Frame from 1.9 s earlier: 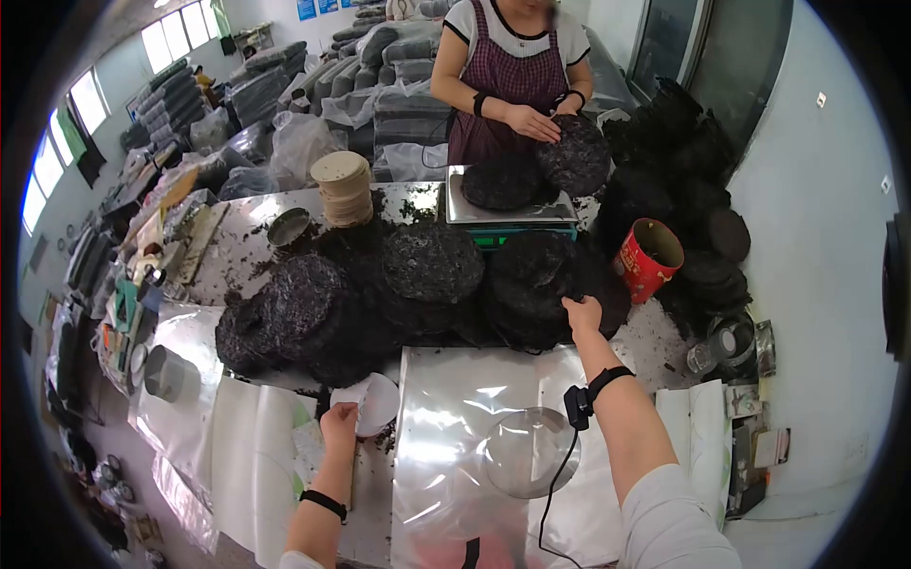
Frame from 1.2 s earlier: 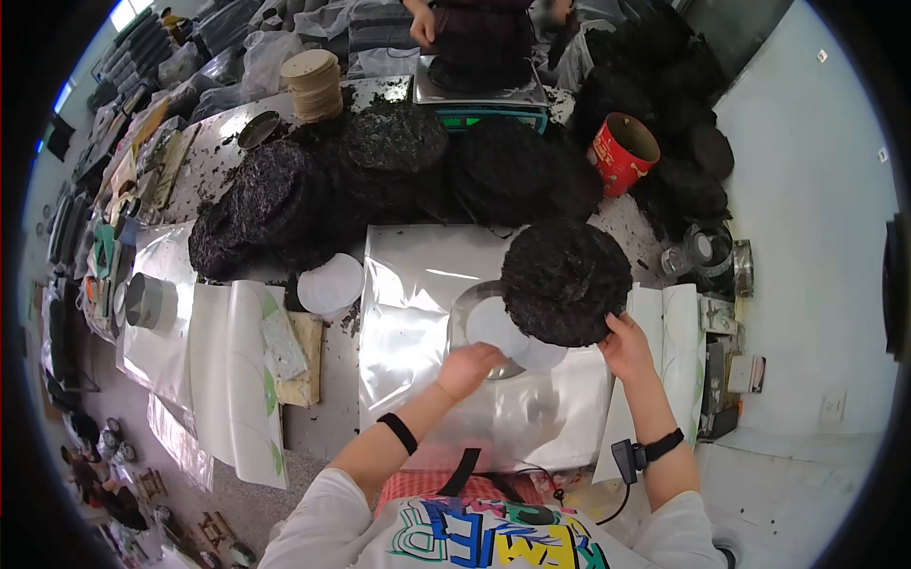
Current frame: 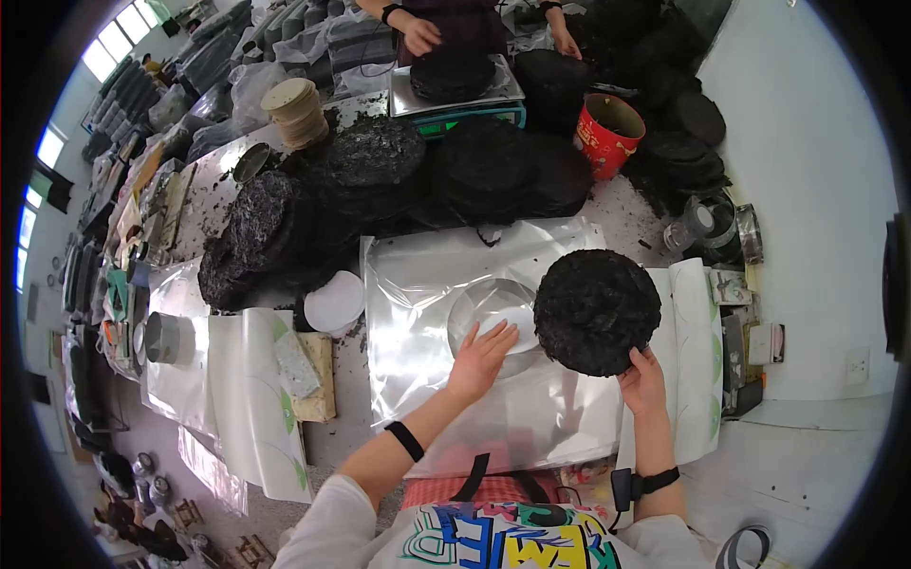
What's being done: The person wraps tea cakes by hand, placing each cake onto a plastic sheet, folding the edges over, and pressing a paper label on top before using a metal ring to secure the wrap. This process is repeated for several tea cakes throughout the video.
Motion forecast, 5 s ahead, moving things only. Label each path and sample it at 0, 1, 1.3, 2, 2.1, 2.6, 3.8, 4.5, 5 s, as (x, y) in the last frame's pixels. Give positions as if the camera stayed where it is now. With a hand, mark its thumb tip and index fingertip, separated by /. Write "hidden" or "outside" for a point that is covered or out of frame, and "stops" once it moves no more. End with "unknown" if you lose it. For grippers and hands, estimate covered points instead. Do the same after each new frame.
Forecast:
dark round tea cake: (596, 312) (501, 327) (493, 329) (496, 326) (495, 326) (498, 332) stops
stack of dark tea cakes: (484, 164) (484, 164) (484, 164) (484, 164) (484, 164) (484, 164) (484, 164) (482, 164) (513, 235)
left hand: (501, 355)/(519, 330) (483, 326)/(476, 291) (512, 343)/(509, 301) (501, 342)/(492, 282) (489, 357)/(487, 286) (485, 362)/(494, 306) (505, 265)/(504, 254) (516, 282)/(506, 281) (449, 190)/(462, 185)
right hand: (639, 349)/(637, 333) (548, 346)/(553, 334) (561, 399)/(572, 375) (534, 380)/(544, 328) (514, 360)/(518, 294) (509, 360)/(498, 309) (495, 345)/(493, 319) (512, 177)/(528, 195) (576, 236)/(572, 223)

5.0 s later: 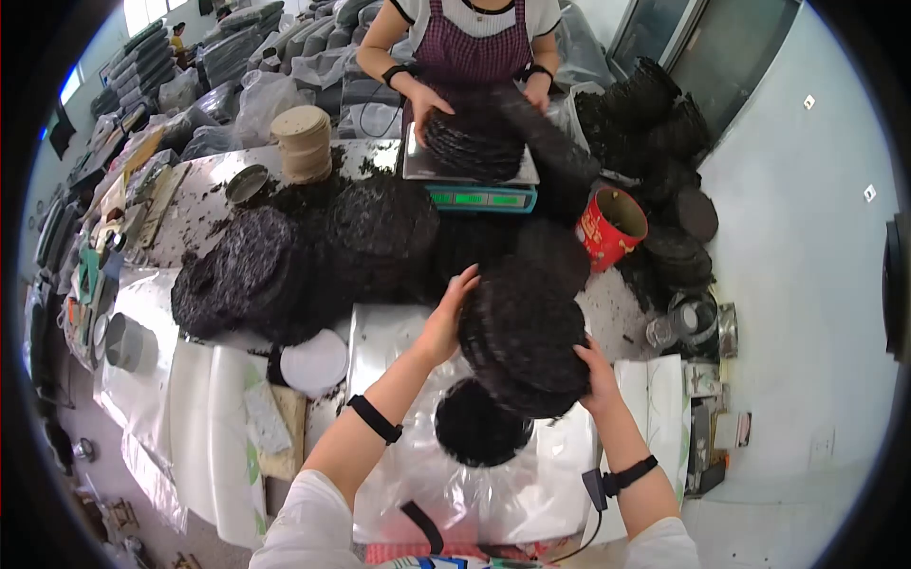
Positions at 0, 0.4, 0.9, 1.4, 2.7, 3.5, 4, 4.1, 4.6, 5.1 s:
clear plastic wrapping sheet: (481, 424) (481, 424) (481, 424) (481, 424) (481, 424) (485, 437) (485, 407) (493, 408) (489, 419) (489, 420)
stack of dark tea cakes: (524, 339) (519, 408) (602, 411) (537, 411) (484, 426) stops
left hand: (468, 284)/(477, 276) (467, 430)/(450, 400) (505, 440)/(507, 405) (448, 386)/(453, 374) (482, 446)/(513, 410) (490, 483)/(486, 457) (482, 429)/(454, 384) (487, 421)/(472, 378) (490, 426)/(499, 413) (508, 433)/(510, 394)
right hand: (582, 344)/(575, 326) (580, 409)/(558, 395) (632, 434)/(615, 417) (542, 459)/(539, 443) (461, 444)/(461, 413) (509, 510)/(509, 484) (480, 434)/(483, 430) (492, 449)/(495, 445) (491, 424)/(502, 412) (520, 429)/(512, 414)

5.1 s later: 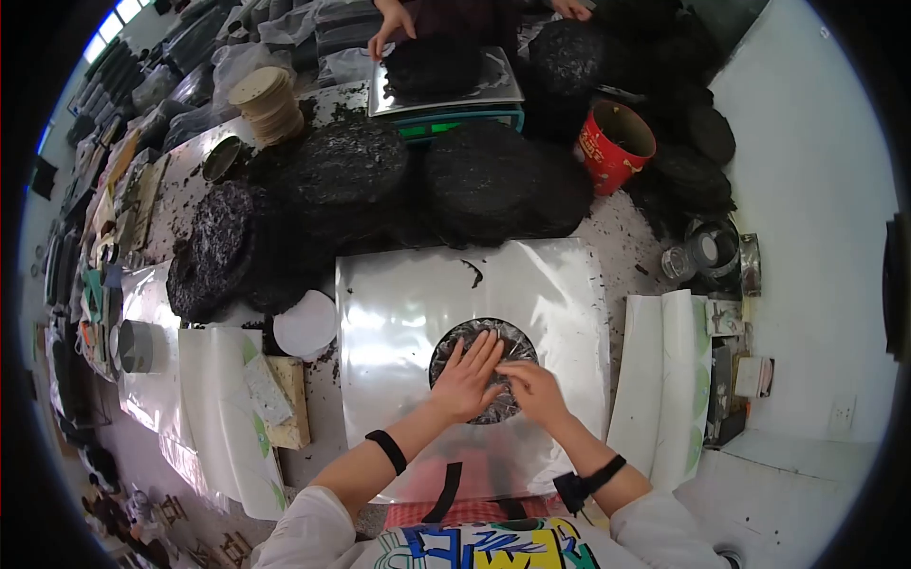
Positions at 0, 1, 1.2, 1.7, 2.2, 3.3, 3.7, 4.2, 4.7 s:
metal ring mold: (484, 371) (484, 371) (484, 371) (484, 371) (484, 371) (484, 371) (480, 397) (482, 479) (360, 431)
clear plastic wrapping sheet: (484, 371) (479, 383) (479, 383) (479, 383) (479, 383) (479, 383) (479, 383) (479, 383) (372, 490)
stack of dark tea cakes: (484, 371) (484, 371) (484, 371) (484, 371) (484, 371) (484, 371) (484, 371) (484, 371) (372, 491)
round green label: hidden (684, 453) (687, 452) (688, 452) (768, 442) (466, 391) (483, 414) (477, 446) (372, 489)
left hand: (503, 387)/(503, 343) (498, 396)/(498, 363) (496, 395)/(497, 363) (499, 396)/(501, 362) (500, 396)/(502, 362) (484, 389)/(482, 359) (478, 358)/(478, 352) (448, 454)/(454, 446) (295, 435)/(292, 427)
right hand: (517, 383)/(508, 365) (625, 472)/(632, 469) (662, 468)/(673, 464) (665, 464)/(669, 462) (771, 457)/(769, 445) (453, 404)/(454, 363) (447, 422)/(455, 382) (441, 487)/(444, 471) (395, 487)/(393, 451)

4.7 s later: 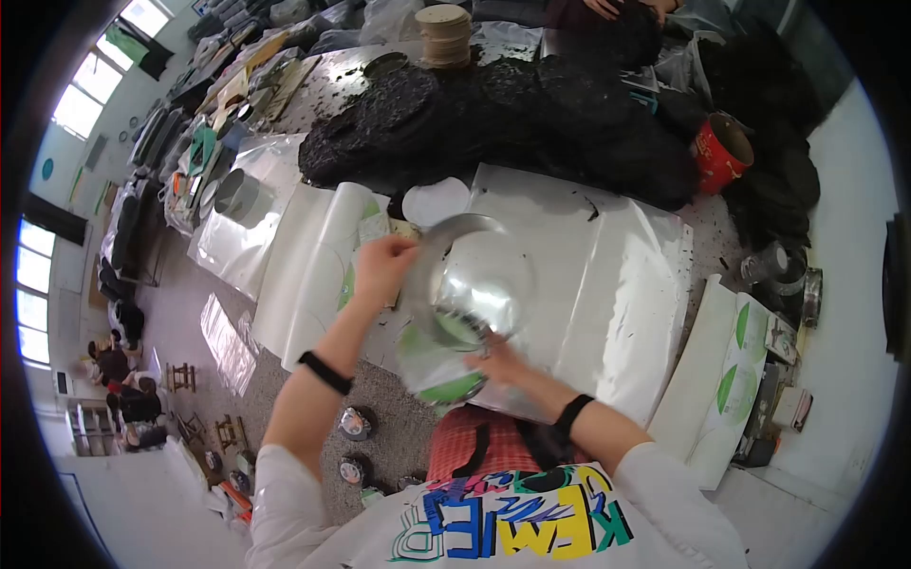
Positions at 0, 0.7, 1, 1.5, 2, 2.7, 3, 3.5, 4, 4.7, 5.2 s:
metal ring mold: (470, 282) (583, 313) (624, 324) (620, 311) (567, 301) (576, 277) stops
clear plastic wrapping sheet: hidden (552, 300) (555, 304) (561, 304) (570, 294) (562, 297) stops
white paper disc: hidden (437, 201) (437, 201) (437, 201) (437, 201) (436, 199) (436, 203) (435, 202) (456, 179) hidden hidden
dark round tea cake: hidden hidden hidden hidden (584, 87) (584, 87) (583, 83) (585, 72) (698, 257) (586, 270) (578, 271)
left hand: (417, 252)/(414, 248) (456, 376)/(452, 370) (460, 372)/(466, 362) (458, 371)/(456, 368) (508, 282)/(502, 278) (458, 224)/(459, 204) (447, 222)/(453, 215) (458, 215)/(454, 197) (477, 206)/(475, 203) (555, 260)/(542, 229) (564, 304)/(584, 249)
right hand: (467, 361)/(479, 327) (618, 332)/(620, 321) (651, 351)/(648, 353) (647, 346)/(659, 327) (586, 331)/(598, 314) (599, 295)/(594, 280) (619, 111)/(633, 122) (632, 98)/(632, 99) (727, 307)/(723, 295) (616, 302)/(647, 283) (583, 310)/(591, 248)

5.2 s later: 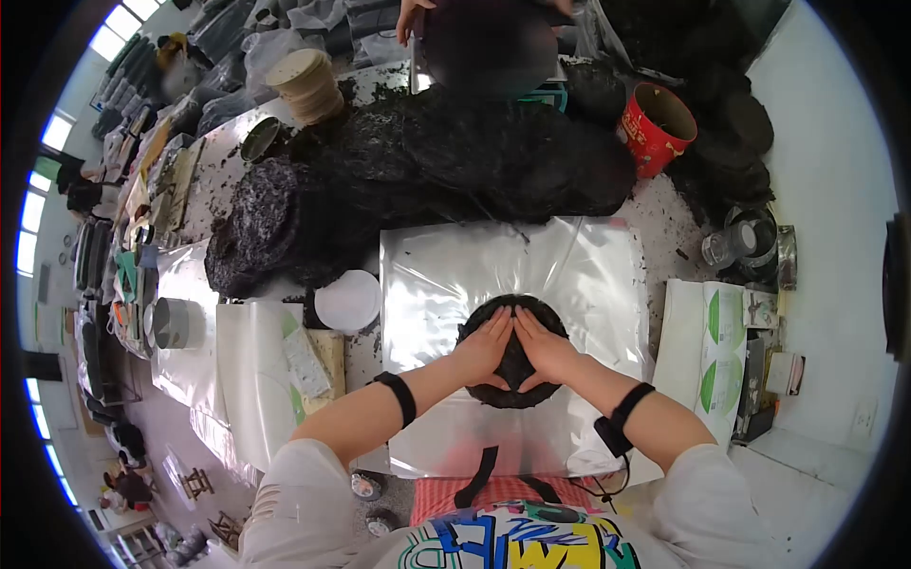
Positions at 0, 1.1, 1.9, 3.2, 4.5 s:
stack of dark tea cakes: hidden (472, 140) (523, 279) (541, 363) (513, 350)
left hand: (507, 388)/(514, 320) (511, 317)/(514, 293) (444, 244)/(458, 218) (482, 324)/(494, 312) (524, 384)/(540, 340)
right hand: (528, 388)/(521, 318) (559, 294)/(548, 291) (597, 280)/(591, 250) (584, 414)/(573, 392) (501, 368)/(498, 334)

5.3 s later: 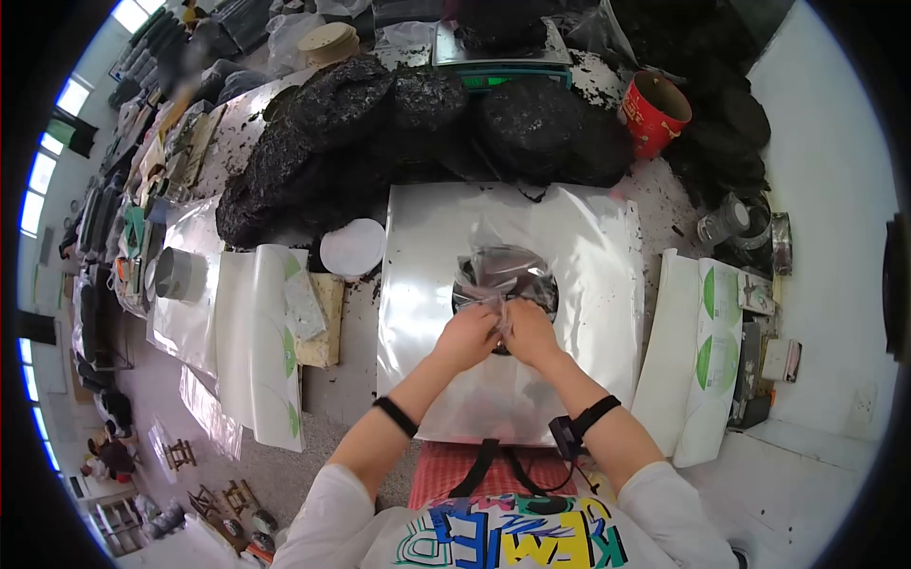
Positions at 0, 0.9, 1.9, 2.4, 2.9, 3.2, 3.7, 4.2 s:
round green label: hidden hidden (722, 359) (777, 372) (515, 303) (506, 297) (502, 292) (510, 315)
left hand: (497, 337)/(492, 319) (504, 297)/(516, 264) (515, 310)/(532, 275) (516, 311)/(524, 273) (505, 312)/(518, 284) (512, 325)/(520, 297) (476, 327)/(485, 310) (507, 272)/(511, 269)
right hand: (511, 331)/(511, 310) (512, 297)/(518, 267) (697, 365)/(705, 364) (807, 374)/(809, 373) (526, 360)/(550, 308) (504, 335)/(519, 290) (474, 312)/(481, 273) (470, 334)/(487, 294)

